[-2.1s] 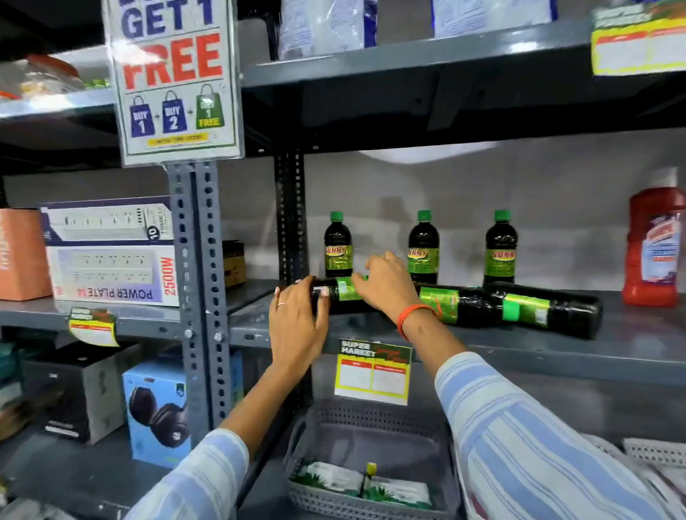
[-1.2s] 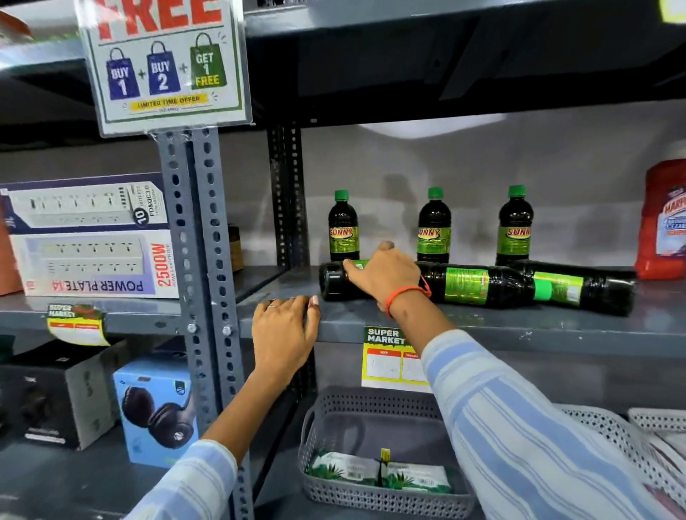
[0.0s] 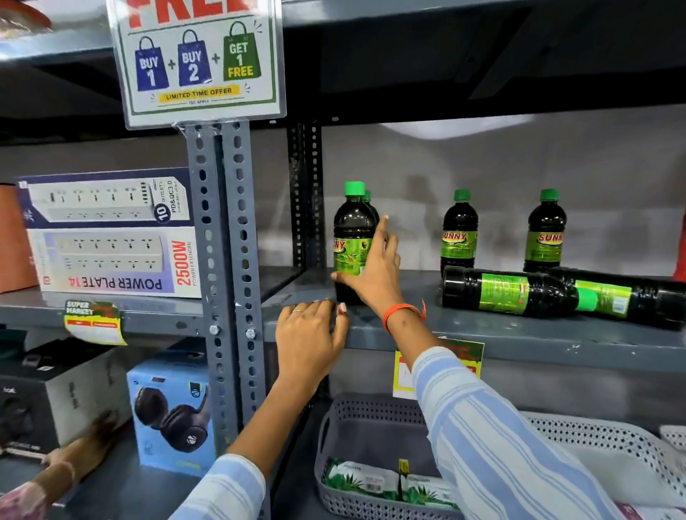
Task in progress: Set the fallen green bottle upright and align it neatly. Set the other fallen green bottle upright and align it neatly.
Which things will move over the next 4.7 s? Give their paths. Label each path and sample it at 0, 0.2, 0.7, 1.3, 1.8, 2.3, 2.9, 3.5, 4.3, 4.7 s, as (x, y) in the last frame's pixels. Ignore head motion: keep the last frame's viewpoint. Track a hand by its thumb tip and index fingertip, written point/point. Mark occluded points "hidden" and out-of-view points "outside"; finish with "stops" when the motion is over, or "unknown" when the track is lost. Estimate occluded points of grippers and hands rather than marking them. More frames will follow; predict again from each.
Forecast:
dark Sunny bottle with green cap: (354, 247) (353, 247) (349, 248) (336, 252) stops
dark Sunny bottle with green cap: (513, 294) (513, 294) (513, 294) (513, 294) (513, 294) (510, 291) (495, 255) (472, 254) (477, 250) (479, 251)
left hand: (336, 304)/(327, 324) (334, 305)/(326, 322) (330, 312)/(322, 321) (334, 312)/(303, 283) (421, 318)/(396, 288) (433, 312)/(411, 314) (427, 311)/(408, 313) stops
right hand: (332, 276)/(383, 216) (328, 277)/(385, 235) (326, 280)/(353, 258) (323, 292)/(330, 277) (441, 261)/(455, 243) (500, 316)/(505, 266) (516, 234)/(490, 216) (480, 248)/(452, 227) (458, 291)/(476, 267) (457, 298)/(487, 258)

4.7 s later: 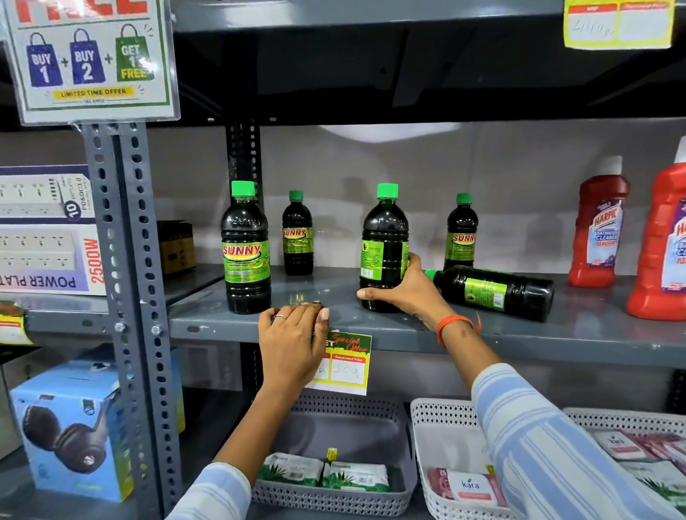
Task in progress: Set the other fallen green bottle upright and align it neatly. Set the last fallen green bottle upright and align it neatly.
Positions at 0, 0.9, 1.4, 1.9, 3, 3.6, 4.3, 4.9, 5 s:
dark Sunny bottle with green cap: (494, 293) (494, 293) (494, 293) (494, 293) (503, 256) (504, 255) (509, 256) (512, 258) (516, 259)
left hand: (318, 304)/(314, 309) (319, 308)/(316, 310) (321, 310)/(319, 312) (376, 318)/(345, 284) (469, 313)/(446, 339) (460, 314)/(442, 329) (459, 315)/(442, 329) (460, 315)/(445, 332) (460, 316)/(445, 335)
right hand: (357, 295)/(395, 257) (370, 297)/(389, 264) (375, 298)/(381, 274) (390, 295)/(389, 268) (479, 281)/(493, 264) (479, 294)/(492, 267) (475, 297)/(486, 276) (483, 299)/(485, 278) (487, 302)/(488, 279)

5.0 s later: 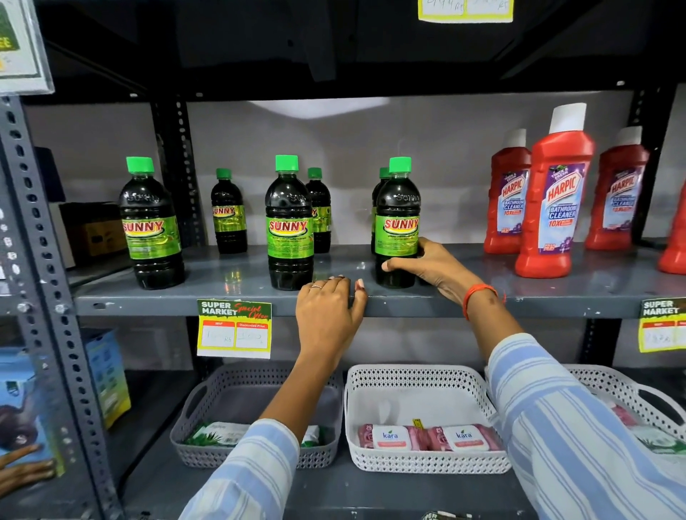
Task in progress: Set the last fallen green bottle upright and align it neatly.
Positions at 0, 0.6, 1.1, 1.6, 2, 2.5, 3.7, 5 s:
dark Sunny bottle with green cap: (289, 227) (289, 227) (289, 227) (289, 227) (289, 227) (289, 227) (299, 227) (305, 228)
left hand: (355, 281)/(347, 300) (406, 275)/(386, 278) (405, 274)/(391, 279) (395, 277)/(392, 276) (393, 277)/(395, 274) (333, 247)/(332, 233) (291, 263)/(272, 239) (177, 273)/(155, 269)
right hand: (382, 268)/(389, 247) (424, 266)/(415, 261) (422, 261)/(408, 250) (414, 269)/(410, 251) (410, 272)/(416, 251) (367, 237)/(370, 224) (305, 259)/(329, 231) (175, 265)/(184, 249)

